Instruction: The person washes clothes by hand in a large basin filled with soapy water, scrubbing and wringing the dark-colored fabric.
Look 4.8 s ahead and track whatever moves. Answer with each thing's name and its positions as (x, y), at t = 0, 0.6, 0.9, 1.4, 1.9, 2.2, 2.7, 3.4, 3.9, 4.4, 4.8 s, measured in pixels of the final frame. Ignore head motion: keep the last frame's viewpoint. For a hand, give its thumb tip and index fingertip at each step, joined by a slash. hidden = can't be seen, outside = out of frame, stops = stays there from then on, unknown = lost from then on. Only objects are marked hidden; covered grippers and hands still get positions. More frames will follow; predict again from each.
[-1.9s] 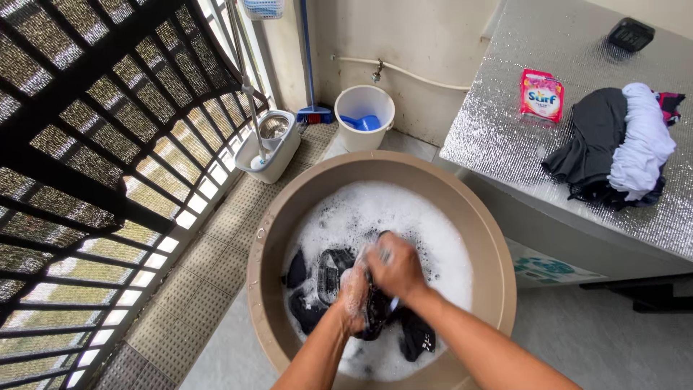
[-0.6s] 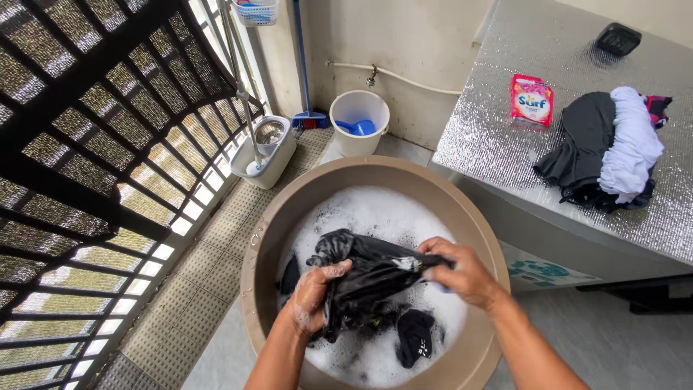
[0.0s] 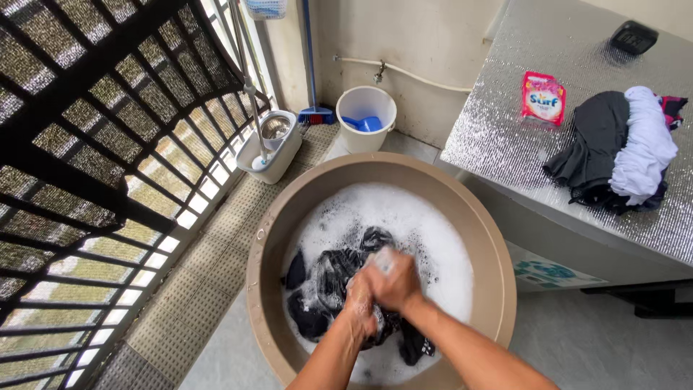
wet black garment: (360, 287) (372, 290) (380, 283) (366, 295) (370, 303) (382, 290) (370, 282) (364, 302) (381, 277) (362, 308) (359, 297)
left hand: (370, 261)/(380, 266) (372, 258)/(383, 269) (372, 309)/(362, 301) (373, 269)/(382, 283) (367, 258)/(386, 272) (375, 282)/(390, 293) (348, 255)/(364, 261) (364, 241)/(378, 254) (364, 250)/(370, 259) (369, 245)/(373, 260) (368, 260)/(366, 273)
right hand: (370, 268)/(373, 273) (374, 275)/(384, 250) (418, 266)/(413, 254) (373, 257)/(377, 260) (366, 256)/(373, 265) (407, 211)/(410, 216) (429, 272)/(423, 265) (355, 264)/(361, 263) (431, 252)/(422, 233) (358, 255)/(366, 265) (382, 282)/(390, 279)

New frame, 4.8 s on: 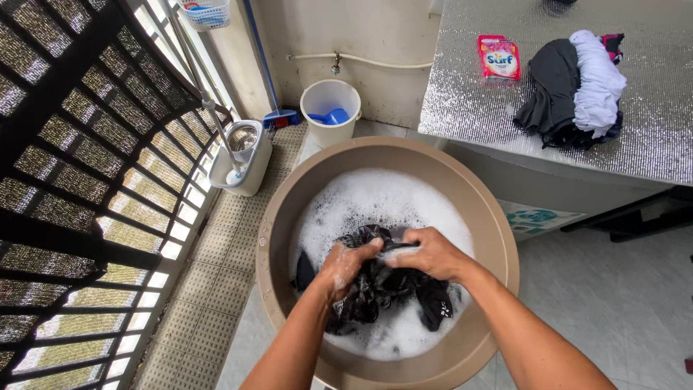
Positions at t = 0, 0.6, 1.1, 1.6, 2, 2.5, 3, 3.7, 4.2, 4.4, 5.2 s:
wet black garment: (376, 280) (384, 275) (384, 256) (376, 263) (394, 260) (382, 284) (376, 278) (387, 290) (385, 278) (383, 298) (371, 276)
left hand: (377, 242)/(376, 256) (379, 243)/(384, 252) (351, 258)/(344, 259) (346, 247)/(330, 240) (374, 304)/(356, 279) (374, 254)/(393, 268) (379, 250)/(375, 253) (375, 244)/(384, 260) (368, 243)/(390, 259) (373, 244)/(384, 257) (358, 239)/(386, 252)
right hand: (394, 260)/(401, 256) (388, 223)/(393, 228) (429, 206)/(424, 218) (421, 287)/(423, 243) (452, 232)/(446, 229) (382, 243)/(395, 259) (393, 289)/(403, 276) (380, 243)/(381, 250) (391, 221)/(393, 231) (370, 238)/(379, 256) (390, 289)/(388, 262)

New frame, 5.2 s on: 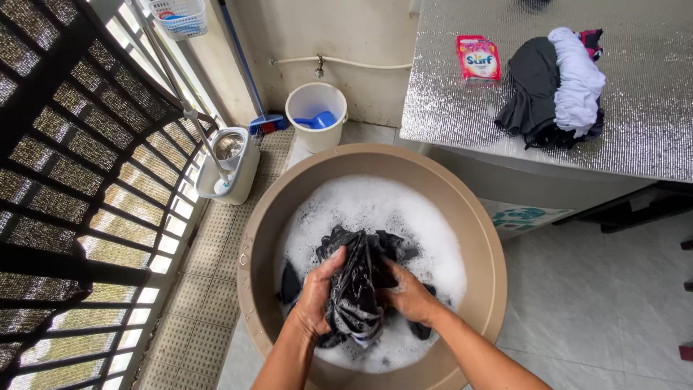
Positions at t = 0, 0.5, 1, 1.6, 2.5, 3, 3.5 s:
wet black garment: (357, 284) (363, 282) (368, 293) (370, 271) (380, 286) (354, 276) (376, 250)
left hand: (341, 249)/(370, 260) (347, 246)/(374, 247) (362, 245)/(376, 261) (357, 253)/(376, 261) (357, 252)/(376, 257) (338, 237)/(349, 244) (379, 282)/(364, 276)
right hand: (378, 295)/(375, 267) (366, 242)/(366, 237) (359, 273)/(367, 277) (362, 303)/(376, 271) (394, 241)/(402, 232) (367, 293)/(370, 293) (399, 212)/(376, 215)

